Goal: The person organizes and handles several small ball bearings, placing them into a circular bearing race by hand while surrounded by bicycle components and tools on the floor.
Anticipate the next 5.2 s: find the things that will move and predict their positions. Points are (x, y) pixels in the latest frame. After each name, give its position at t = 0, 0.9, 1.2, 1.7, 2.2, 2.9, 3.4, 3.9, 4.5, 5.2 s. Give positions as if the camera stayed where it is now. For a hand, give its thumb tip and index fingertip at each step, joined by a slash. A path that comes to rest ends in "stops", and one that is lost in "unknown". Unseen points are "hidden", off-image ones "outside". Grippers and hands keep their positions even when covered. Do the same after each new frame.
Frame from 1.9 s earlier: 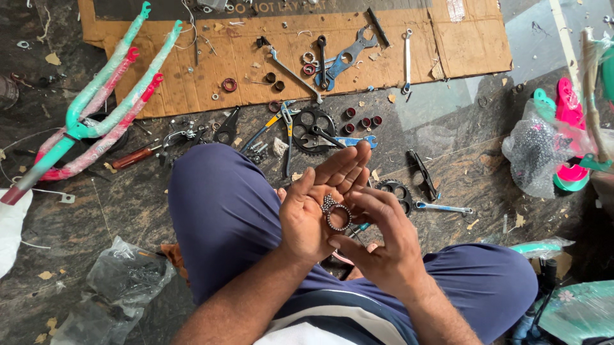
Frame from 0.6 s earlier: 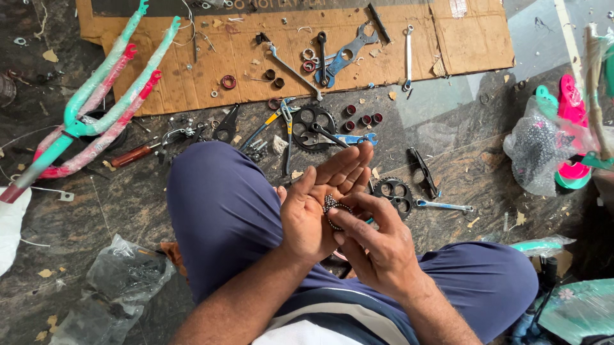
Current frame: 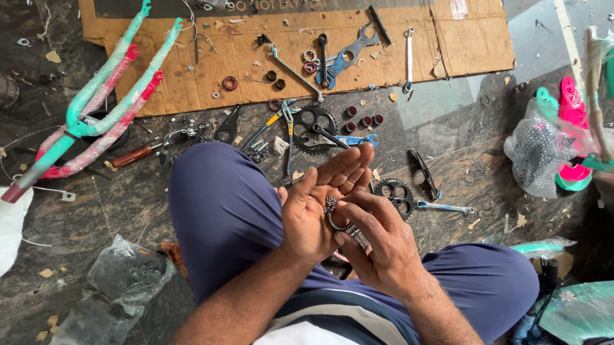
dark metal bearing race ring: (341, 218) (354, 210) (349, 209) (352, 211) (352, 210) (355, 213) (353, 214) (352, 211) (350, 213) (359, 206)
left hand: (309, 169)/(355, 153) (303, 168)/(348, 150) (307, 169)/(352, 152) (308, 169)/(354, 151) (311, 172)/(356, 155) (312, 172)/(359, 154) (312, 172)/(359, 155) (311, 171)/(358, 153) (311, 171)/(357, 153) (343, 197)/(359, 155)
right hand: (337, 235)/(340, 204) (351, 231)/(383, 196) (348, 226)/(376, 195) (348, 228)/(361, 200) (348, 229)/(374, 196) (352, 232)/(376, 202) (348, 233)/(369, 203) (347, 231)/(371, 204) (350, 230)/(342, 213) (351, 224)/(390, 197)

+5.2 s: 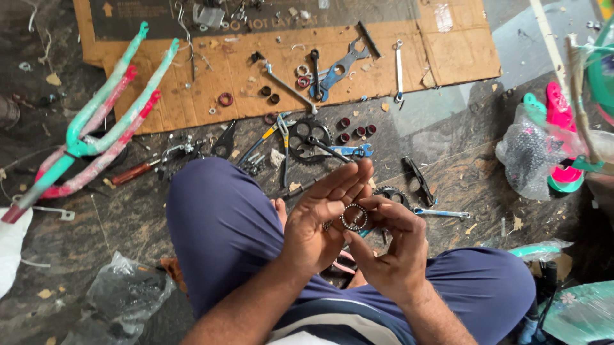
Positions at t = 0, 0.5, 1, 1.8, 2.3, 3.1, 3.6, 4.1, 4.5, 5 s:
dark metal bearing race ring: (354, 217) (353, 222) (342, 221) (350, 223) (348, 222) (347, 224) (346, 224) (346, 224) (348, 223) (355, 217)
left hand: (338, 208)/(352, 167) (323, 197)/(348, 166) (297, 181)/(349, 166) (298, 180)/(351, 165) (302, 182)/(354, 167) (304, 182)/(355, 167) (305, 183)/(354, 169) (305, 184)/(354, 168) (321, 191)/(355, 168) (333, 205)/(357, 170)
right hand: (347, 235)/(384, 207) (347, 244)/(382, 212) (341, 240)/(367, 208) (347, 243)/(373, 215) (346, 243)/(375, 213) (346, 239)/(342, 223) (342, 239)/(354, 220) (342, 240)/(343, 218) (343, 238)/(366, 209) (349, 232)/(386, 204)

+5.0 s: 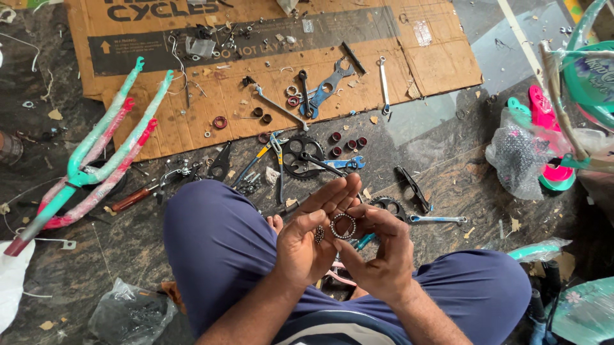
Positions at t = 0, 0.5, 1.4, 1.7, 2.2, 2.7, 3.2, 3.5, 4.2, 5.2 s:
dark metal bearing race ring: (342, 226) (331, 231) (316, 230) (318, 230) (316, 229) stops
left hand: (320, 216)/(340, 181) (285, 197)/(339, 178) (269, 193)/(331, 175) (269, 193)/(331, 175) (268, 192)/(331, 174) (274, 193)/(334, 177) stops
right hand: (339, 241)/(370, 212) (330, 245)/(338, 222) (331, 269)/(337, 235) (330, 276)/(338, 229) (326, 281)/(327, 236) (318, 273)/(321, 232) (325, 268)/(330, 222) (321, 272)/(328, 229) stops

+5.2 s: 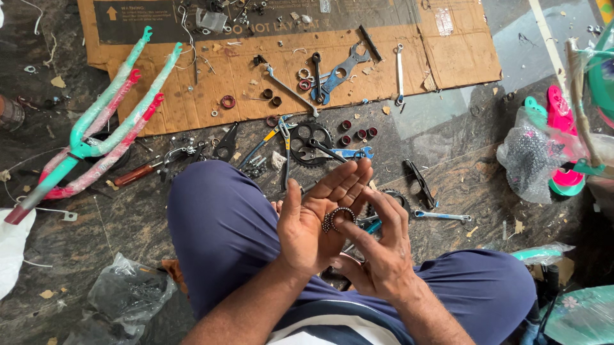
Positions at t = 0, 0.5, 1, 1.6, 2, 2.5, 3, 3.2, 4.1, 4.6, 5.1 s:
dark metal bearing race ring: (342, 220) (345, 222) (360, 227) (382, 177) (378, 186) (377, 173) stops
reddish greased bearing race ring: (272, 121) (272, 121) (272, 121) (272, 121) (272, 121) (270, 122) hidden hidden (334, 223) (349, 238) (343, 238)
bunch of small steel ball bearings: (327, 221) (328, 225) (333, 228) (278, 199) (270, 187) hidden hidden hidden (315, 215) (331, 224) (328, 222)
left hand: (287, 179)/(352, 165) (286, 182)/(354, 165) (287, 181)/(362, 169) (184, 168)/(281, 132) (178, 166)/(269, 128) (213, 226)/(276, 192) (273, 202)/(290, 176) (209, 176)/(276, 141) (254, 178)/(326, 148) (279, 179)/(350, 157) (281, 179)/(350, 158)
right hand: (332, 257)/(339, 220) (336, 246)/(366, 203) (350, 250)/(375, 192) (366, 183)/(382, 162) (367, 191)/(384, 178) (269, 141)/(278, 126) (267, 135)/(270, 127) (272, 158)/(281, 142) (334, 236)/(358, 200) (345, 249)/(349, 225) (345, 253)/(335, 233)

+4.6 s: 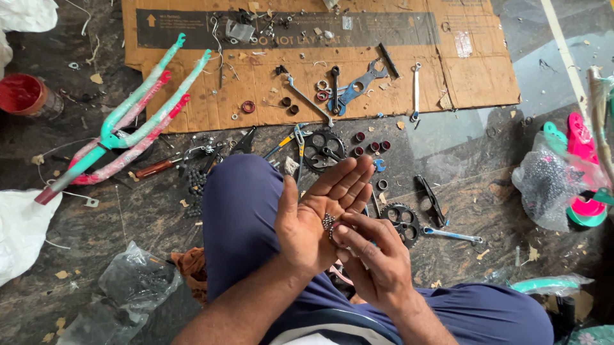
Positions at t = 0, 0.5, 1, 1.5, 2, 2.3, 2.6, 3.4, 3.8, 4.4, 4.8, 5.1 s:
right hand: (341, 249)/(345, 225) (341, 253)/(331, 232) (338, 251)/(333, 229) (337, 251)/(339, 221) (341, 254)/(369, 207) (334, 248)/(361, 204) (338, 247)/(349, 216) (338, 250)/(335, 227) (338, 249)/(336, 223) (334, 253)/(344, 225) (332, 255)/(335, 231) (333, 255)/(335, 232)

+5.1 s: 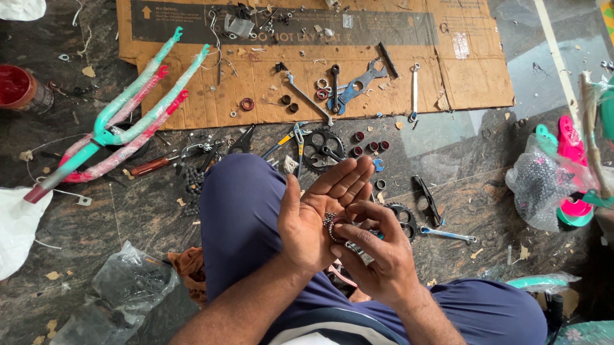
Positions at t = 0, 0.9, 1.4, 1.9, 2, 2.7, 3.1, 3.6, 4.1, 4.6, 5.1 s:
right hand: (335, 252)/(338, 228) (346, 248)/(373, 215) (346, 246)/(368, 212) (344, 243)/(339, 224) (343, 243)/(336, 224) (346, 247)/(333, 222) (345, 246)/(334, 220) (341, 244)/(337, 218) (336, 251)/(355, 203) (343, 247)/(368, 206) (340, 246)/(342, 220)

